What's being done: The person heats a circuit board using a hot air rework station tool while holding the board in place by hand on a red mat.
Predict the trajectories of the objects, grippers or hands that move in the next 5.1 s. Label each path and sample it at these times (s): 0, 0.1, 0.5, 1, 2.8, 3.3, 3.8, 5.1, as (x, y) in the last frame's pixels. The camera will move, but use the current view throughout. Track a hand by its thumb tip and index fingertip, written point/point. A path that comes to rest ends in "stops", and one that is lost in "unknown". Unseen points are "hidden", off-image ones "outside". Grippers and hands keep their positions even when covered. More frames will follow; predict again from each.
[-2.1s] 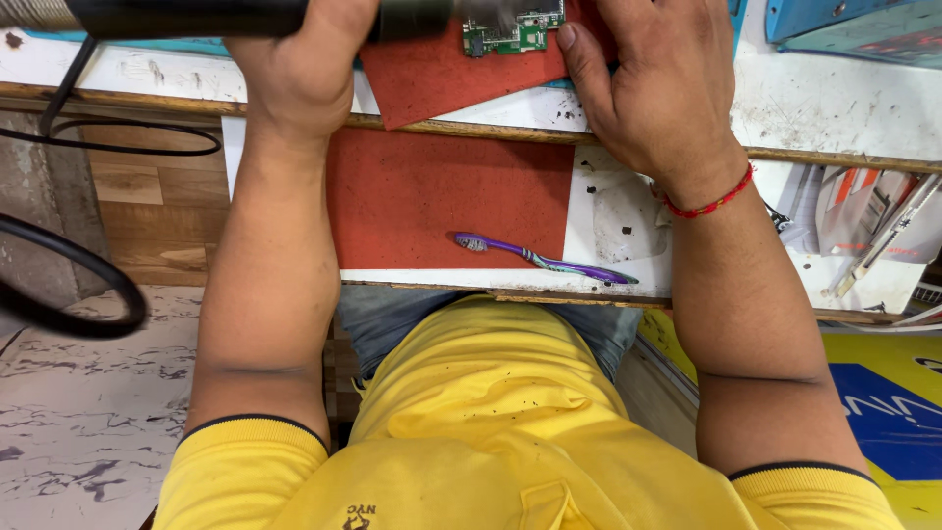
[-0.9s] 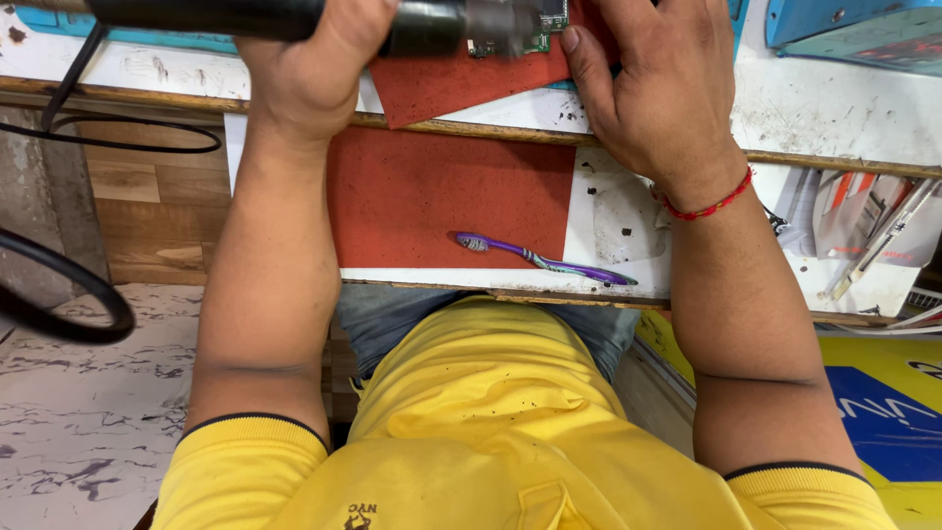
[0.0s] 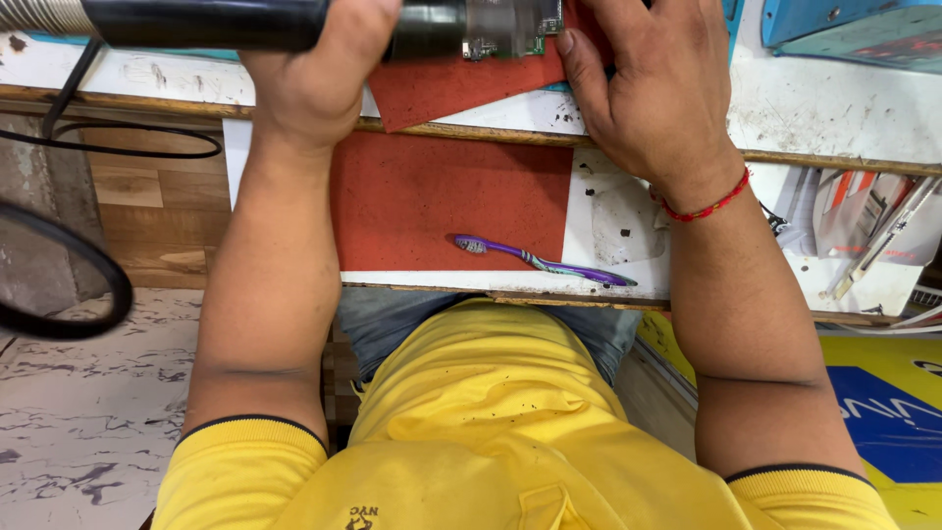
black hot air gun with hose: (265, 21) (249, 13) (257, 10) (283, 20) (293, 17) (307, 14) hidden (274, 9)
small green circuit board: (518, 25) (513, 22) (516, 24) (520, 19) (520, 19) (523, 2) (528, 21) (533, 9)
left hand: outside/(371, 12) outside/(363, 3) outside/(366, 11) outside outside/(405, 9) outside/(413, 4) unknown
right hand: (588, 41)/(580, 1) (588, 42)/(580, 1) (590, 44)/outside (584, 50)/outside (584, 39)/outside (586, 37)/outside (578, 42)/outside (594, 40)/outside

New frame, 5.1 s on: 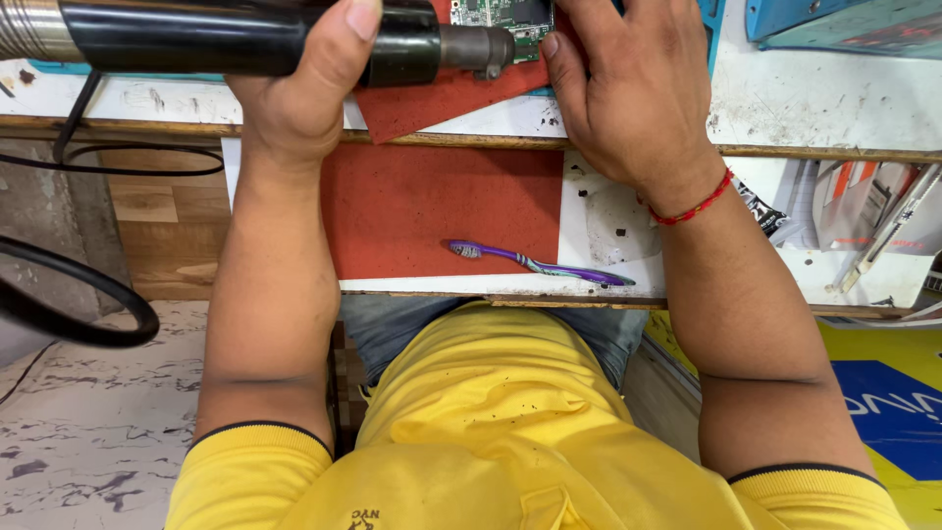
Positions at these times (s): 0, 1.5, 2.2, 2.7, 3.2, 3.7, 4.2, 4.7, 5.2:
black hot air gun with hose: (250, 37) (223, 18) (223, 24) (226, 41) (225, 50) (203, 34) (270, 43) (266, 64) (224, 19)
small green circuit board: (503, 22) (512, 32) (515, 32) (512, 39) (525, 47) (522, 42) (522, 44) (521, 44) (521, 35)
left hand: (353, 2)/(348, 29) outside/(334, 4) outside/(328, 12) outside outside/(352, 1) outside outside (355, 5)/(368, 8) outside
right hand: (565, 49)/(556, 7) (543, 74)/(540, 0) (549, 72)/outside (545, 82)/(549, 5) (554, 84)/(563, 7) (553, 78)/(561, 5) (554, 81)/(554, 4) (571, 71)/(568, 3) (577, 59)/outside

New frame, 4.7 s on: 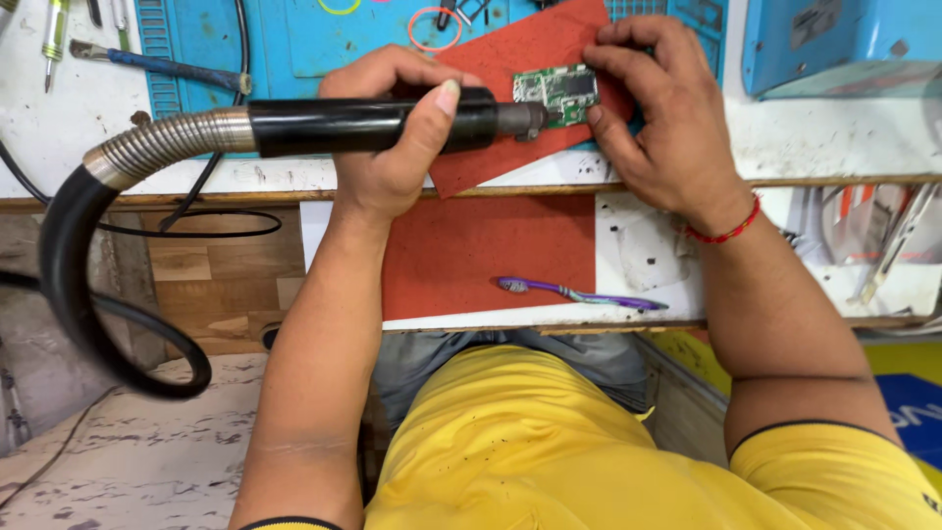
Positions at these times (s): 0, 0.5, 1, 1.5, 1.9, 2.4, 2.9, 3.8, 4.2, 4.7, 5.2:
black hot air gun with hose: (365, 125) (332, 93) (328, 141) (334, 124) (345, 143) (351, 138) (328, 132) (348, 146) (340, 136) (345, 141) (343, 149)
left hand: (439, 77)/(443, 78) (409, 56)/(414, 56) (406, 96)/(410, 89) (409, 80)/(411, 74) (418, 101)/(416, 91) (424, 104)/(423, 94) (404, 88)/(400, 84) (421, 99)/(418, 89) (419, 99)/(420, 91) (417, 105)/(416, 100) (418, 102)/(413, 90)

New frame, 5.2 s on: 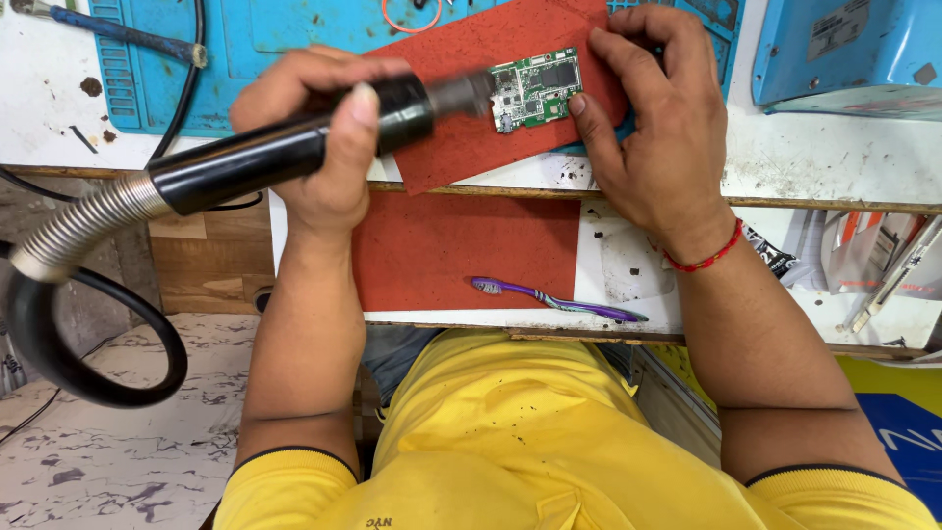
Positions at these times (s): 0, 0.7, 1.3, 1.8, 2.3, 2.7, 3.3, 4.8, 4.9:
black hot air gun with hose: (287, 149) (314, 143) (294, 129) (317, 144) (323, 155) (317, 149) (309, 138) (307, 133) (314, 151)
small green circuit board: (534, 90) (522, 105) (520, 106) stops
left hand: (371, 101)/(372, 83) (395, 102)/(395, 84) (382, 95)/(386, 71) (409, 108)/(405, 77) (411, 118)/(412, 90) (407, 117)/(408, 90) (402, 107)/(402, 79) stops
right hand: (585, 104)/(595, 50) (564, 120)/(566, 69) stops

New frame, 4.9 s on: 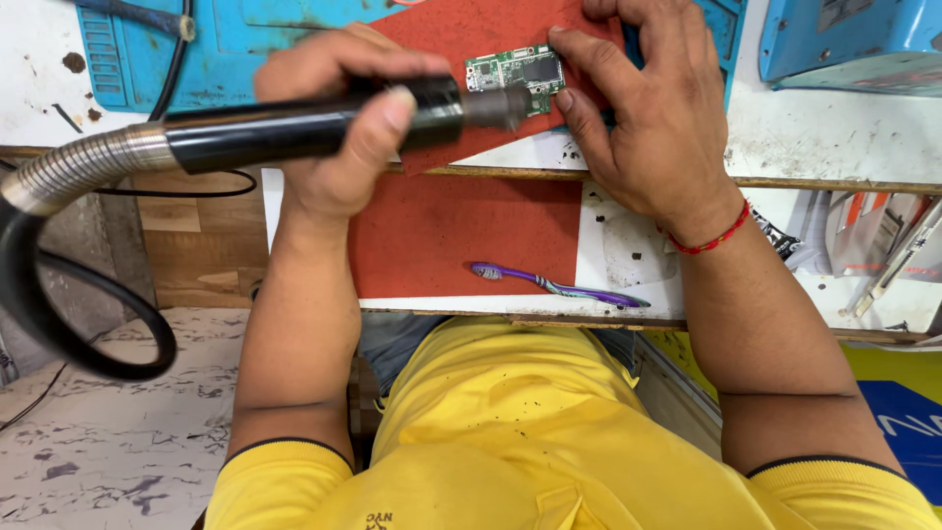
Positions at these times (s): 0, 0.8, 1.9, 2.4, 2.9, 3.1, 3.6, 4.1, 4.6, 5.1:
black hot air gun with hose: (309, 128) (291, 115) (284, 101) (290, 104) (289, 108) (283, 115) (271, 116) (268, 110) (272, 105) (269, 117)
left hand: (395, 79)/(396, 51) (379, 78)/(389, 51) (378, 51)/(386, 56) (391, 66)/(388, 70) (384, 67)/(386, 78) (378, 72)/(387, 90) (373, 73)/(366, 89) (344, 69)/(334, 84) (362, 75)/(301, 51) (366, 80)/(304, 53)
right hand: (573, 99)/(567, 47) (569, 101)/(566, 49) (578, 96)/(570, 45) (583, 94)/(572, 47) (590, 92)/(572, 45) (587, 97)/(569, 45) (582, 93)/(579, 44) (581, 91)/(582, 60) (589, 95)/(586, 68) (588, 87)/(585, 65)

